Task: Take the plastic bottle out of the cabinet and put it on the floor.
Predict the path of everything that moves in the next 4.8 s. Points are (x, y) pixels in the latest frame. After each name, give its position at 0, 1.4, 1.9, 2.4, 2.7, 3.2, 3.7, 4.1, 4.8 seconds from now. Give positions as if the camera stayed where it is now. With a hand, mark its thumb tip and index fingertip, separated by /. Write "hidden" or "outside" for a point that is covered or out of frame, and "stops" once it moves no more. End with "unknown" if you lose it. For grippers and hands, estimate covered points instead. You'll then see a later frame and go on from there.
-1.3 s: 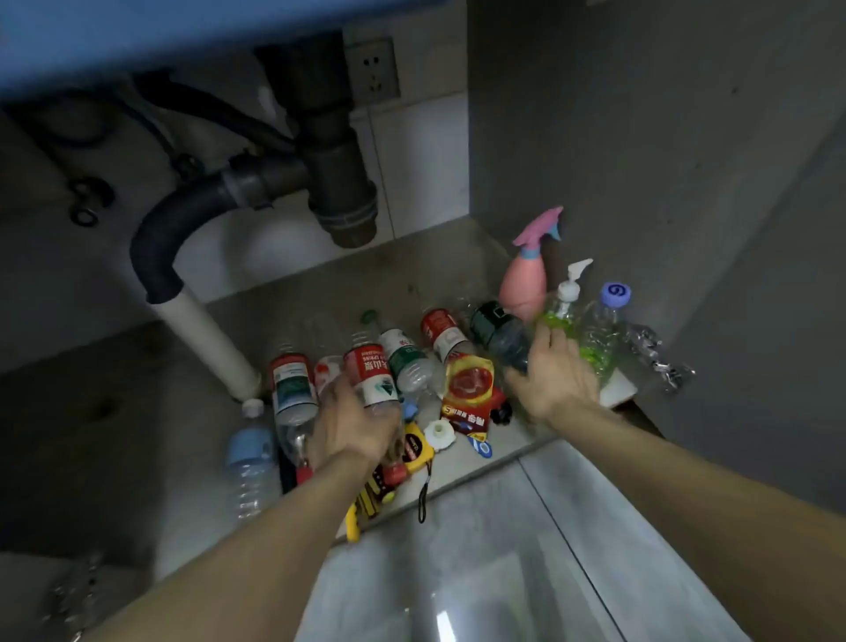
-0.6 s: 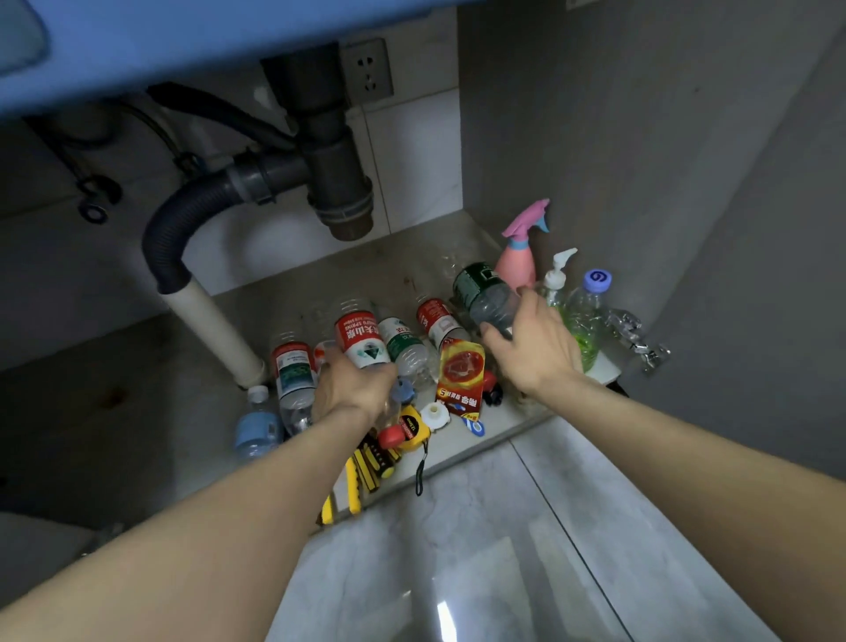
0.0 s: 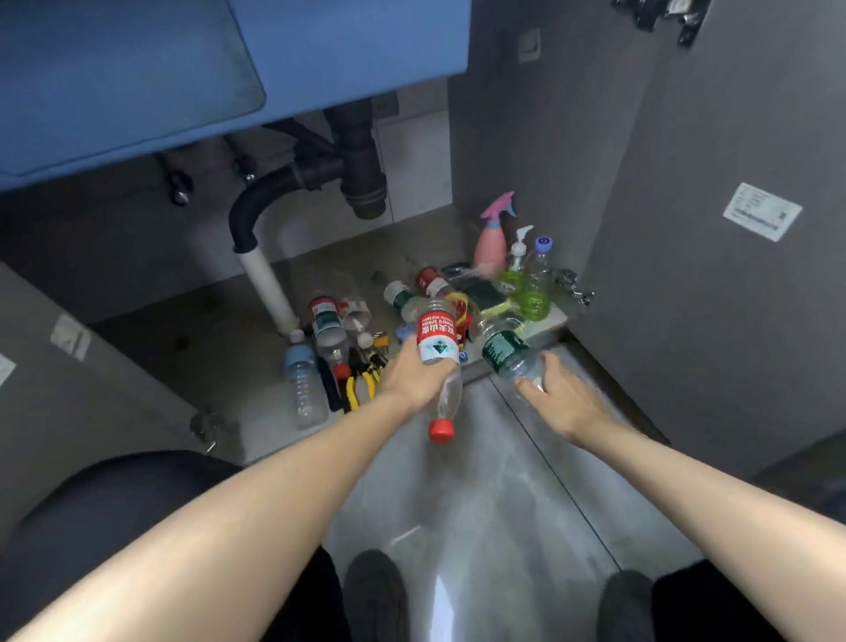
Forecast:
clear bottle with red and white label: (439, 355) (431, 467) stops
clear bottle with dark green label and white cap: (509, 356) (471, 443) stops
clear bottle with light blue label: (304, 380) (304, 380) (304, 380) (304, 371) (301, 373) (361, 397) (380, 467) (389, 484) (412, 498)
clear bottle with red label and green landscape picture: (329, 328) (329, 328) (329, 328) (328, 325) (319, 327) (422, 357) (520, 438) (520, 435) (491, 437)
left hand: (457, 362)/(433, 344) (417, 474)/(402, 467) (324, 402)/(316, 393) (316, 388)/(283, 384) (315, 391)/(287, 397) (366, 439)/(332, 419) (396, 511)/(359, 493) (402, 509)/(374, 498) (404, 504)/(398, 490)
right hand: (516, 374)/(538, 358) (481, 469)/(494, 448) (404, 387)/(412, 367) (322, 340)/(346, 318) (313, 352)/(340, 317) (417, 398)/(438, 358) (508, 480)/(528, 459) (516, 470)/(534, 453) (501, 450)/(506, 437)

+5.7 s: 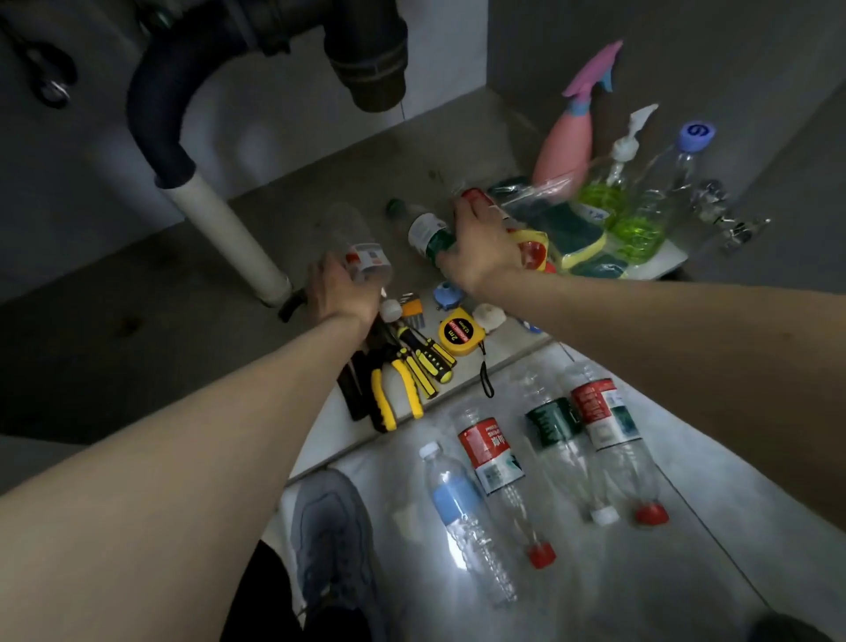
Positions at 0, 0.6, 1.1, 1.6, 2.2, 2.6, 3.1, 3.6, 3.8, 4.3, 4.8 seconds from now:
ribbed clear bottle with white label: (362, 254) (358, 243) (388, 248) (522, 449) (457, 531) (423, 537) (417, 529) (418, 570) stops
clear bottle with green cap and green-white label: (430, 236) (433, 237) (586, 249) (718, 412) (662, 454) (637, 462) (634, 462) (646, 475) stops
red and yellow snack wrapper: (531, 252) (531, 252) (531, 252) (531, 252) (531, 252) (531, 252) (531, 252) (531, 252) (531, 252) (514, 267) (470, 313)
left hand: (380, 269)/(348, 262) (387, 260)/(347, 254) (414, 292)/(359, 261) (533, 513)/(486, 431) (483, 582)/(407, 540) (462, 570)/(405, 556) (453, 540)/(414, 550) (442, 398)/(453, 399) (430, 339)/(439, 339) (405, 313)/(421, 316) (423, 315)/(413, 296)
right hand: (443, 254)/(458, 200) (451, 257)/(465, 224) (625, 265)/(638, 236) (761, 425)/(770, 401) (666, 504)/(694, 476) (636, 521)/(662, 487) (643, 483)/(651, 462) (579, 303)/(574, 287) (535, 255)/(553, 248) (523, 239)/(543, 238) (503, 301)/(506, 308)

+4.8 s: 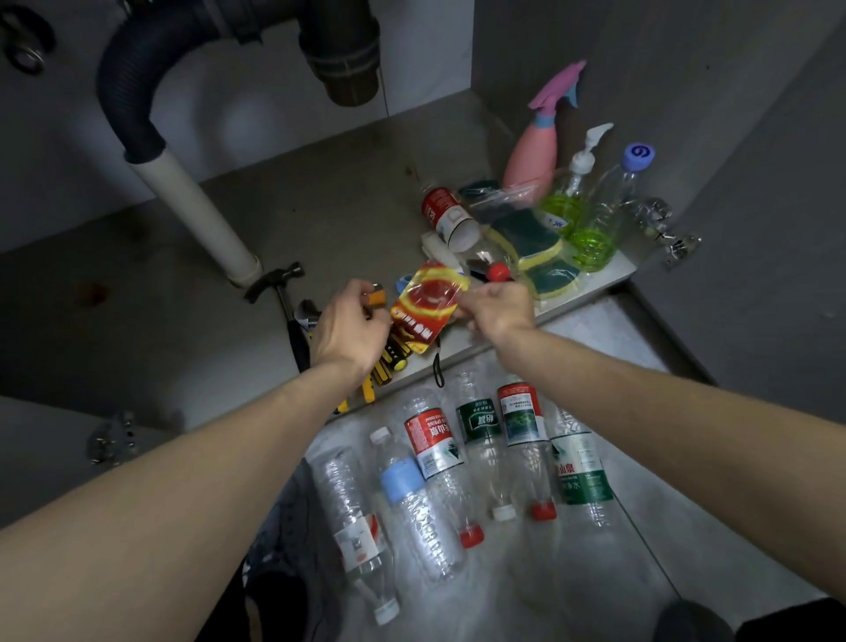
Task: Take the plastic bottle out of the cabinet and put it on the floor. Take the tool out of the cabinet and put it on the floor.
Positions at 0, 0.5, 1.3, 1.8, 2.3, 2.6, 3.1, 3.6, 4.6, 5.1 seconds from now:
clear bottle with red and white label: (456, 225) (455, 225) (480, 235) (543, 493) (483, 607) (473, 608) (481, 604) stops
red and yellow snack wrapper: (427, 306) (431, 307) (412, 336) (384, 483) (435, 524) (433, 551) (424, 549) stops
claw hammer with black handle: (291, 318) (291, 318) (291, 318) (291, 318) (291, 318) (291, 318) (291, 318) (287, 328) (329, 427) (511, 595)
yellow-handled pliers: (357, 392) (357, 392) (357, 392) (357, 392) (357, 392) (357, 392) (357, 392) (324, 363) (490, 446) outside
left hand: (379, 304)/(373, 285) (444, 346)/(401, 295) (427, 373)/(381, 325) (399, 547)/(351, 497) (451, 587)/(397, 501) (431, 543)/(397, 503) (304, 387)/(295, 385) (297, 337)/(281, 345) (337, 469)/(339, 486) (492, 638)/outside
right hand: (457, 297)/(459, 303) (484, 273)/(508, 257) (562, 236)/(557, 240) (626, 409)/(613, 444) (561, 559)/(562, 587) (550, 543)/(539, 541) (422, 382)/(414, 386) (328, 388)/(345, 333) (455, 400)/(473, 397) (620, 569)/(638, 570)

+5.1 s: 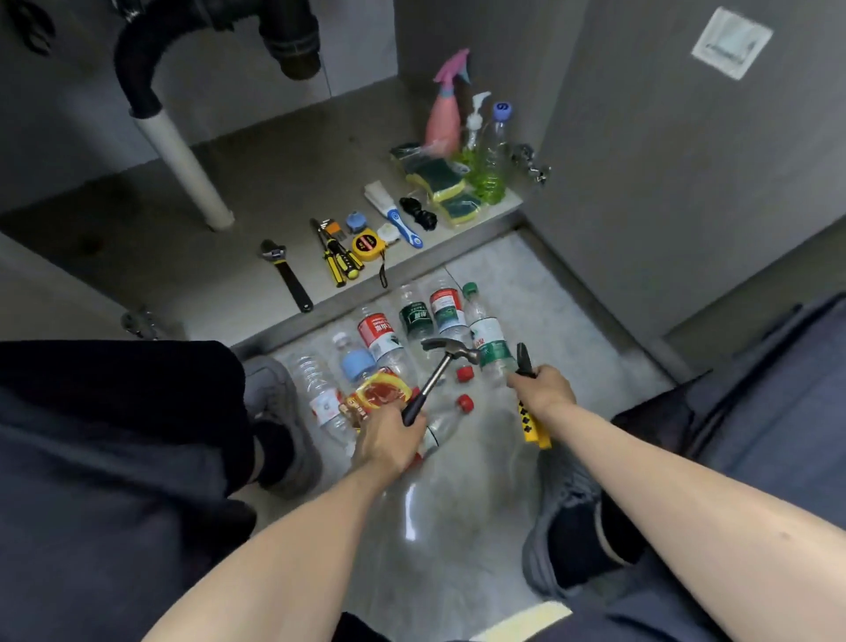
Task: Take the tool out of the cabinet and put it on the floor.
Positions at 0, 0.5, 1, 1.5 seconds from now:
claw hammer with black handle: (430, 383) (449, 497) (440, 502) (431, 501)
yellow-handled pliers: (530, 400) (537, 433) (499, 441) (500, 446)
left hand: (421, 416)/(412, 430) (431, 507)/(424, 509) (421, 489)/(415, 493) (413, 423)/(416, 437)
right hand: (505, 379)/(520, 383) (518, 417)/(528, 417) (484, 430)/(498, 425) (482, 383)/(475, 380)

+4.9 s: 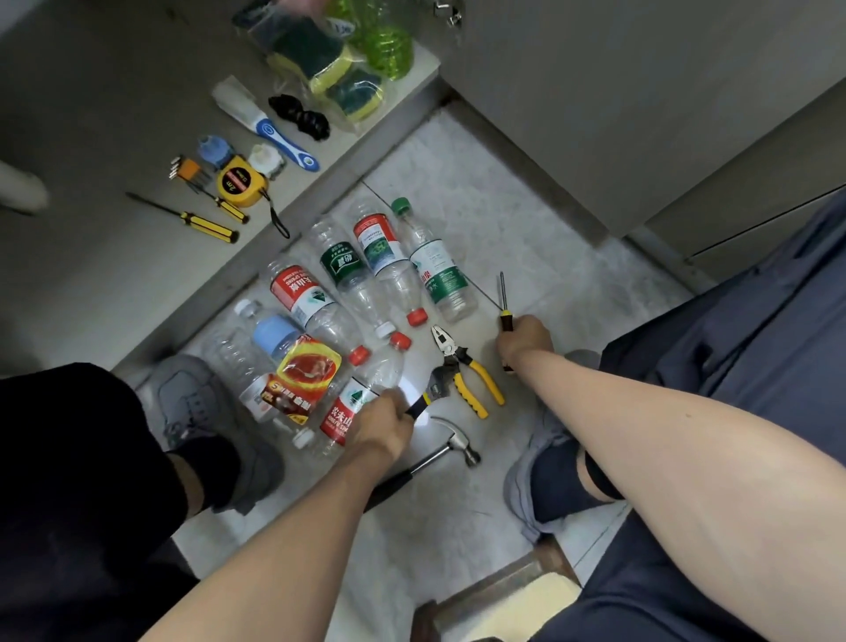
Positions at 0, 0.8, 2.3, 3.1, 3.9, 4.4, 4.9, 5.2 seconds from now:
adjustable wrench with black handle: (423, 401) (407, 412) stops
screwdriver with black and yellow grip: (506, 323) (492, 332) stops
long yellow screwdriver: (190, 220) (190, 220) (235, 264) (464, 228) (464, 239) (443, 226) stops
small yellow screwdriver: (223, 204) (223, 204) (275, 188) (526, 287) (508, 302) (511, 320) stops
left hand: (403, 418)/(404, 415) (294, 318)/(291, 323) (228, 281)/(233, 295) (447, 226)/(456, 220) (441, 223)/(453, 200) (302, 231)/(303, 224) (187, 203)/(183, 189) (199, 176)/(179, 167)
right hand: (506, 333)/(508, 335) (386, 249)/(371, 242) (280, 191)/(297, 212) (521, 300)/(515, 304) (511, 317)/(512, 308) (443, 241)/(434, 225) (256, 196)/(245, 162) (229, 197)/(233, 146)

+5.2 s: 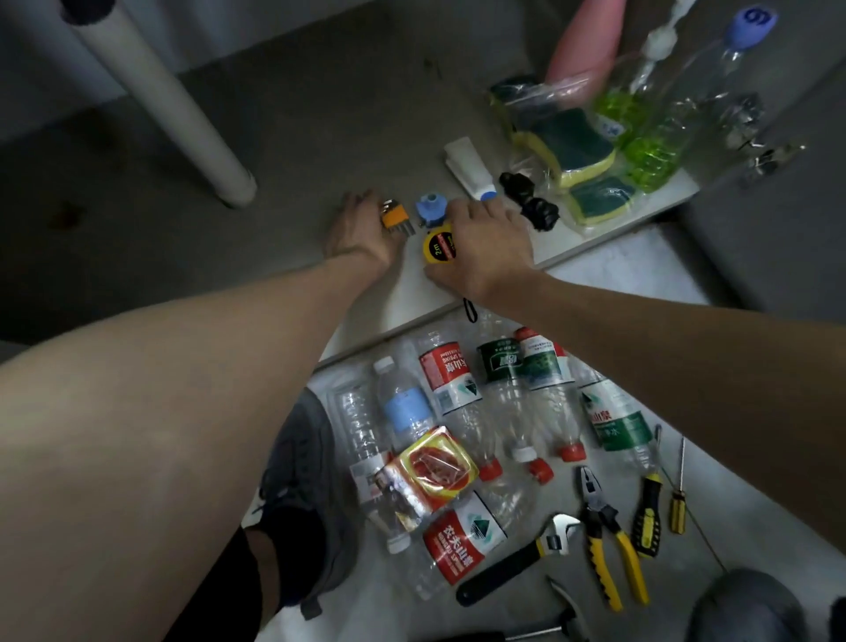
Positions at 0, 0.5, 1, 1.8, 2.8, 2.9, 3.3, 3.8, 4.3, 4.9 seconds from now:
hex key set in orange holder: (395, 217) (389, 221) (438, 306) (530, 617) (523, 600) stops
yellow tape measure: (442, 246) (447, 245) (691, 385) (713, 507) (731, 510) (731, 510) (731, 510) (731, 510) (731, 510) hidden
small round blue plastic fitting: (431, 208) (431, 208) (431, 208) (431, 208) (431, 208) (431, 208) (435, 206) (440, 204) (525, 263) (663, 330)
small round white plastic fitting: (486, 233) (486, 233) (486, 233) (486, 233) (486, 233) (486, 233) (486, 233) (484, 236) (671, 351) (723, 427)
left hand: (404, 226)/(385, 209) (409, 231)/(375, 207) (445, 308)/(433, 301) (532, 604)/(540, 607) (552, 410)/(558, 419) (533, 352)/(534, 363) (450, 226)/(444, 215) (443, 216)/(433, 194) (532, 272)/(534, 248) (658, 336)/(673, 321)
right hand: (432, 262)/(455, 211) (439, 267)/(452, 205) (664, 394)/(694, 367) (713, 522)/(729, 491) (679, 360)/(658, 338) (652, 327)/(631, 309) (534, 256)/(530, 224) (496, 251)/(483, 222) (651, 343)/(675, 346) (702, 424)/(727, 427)

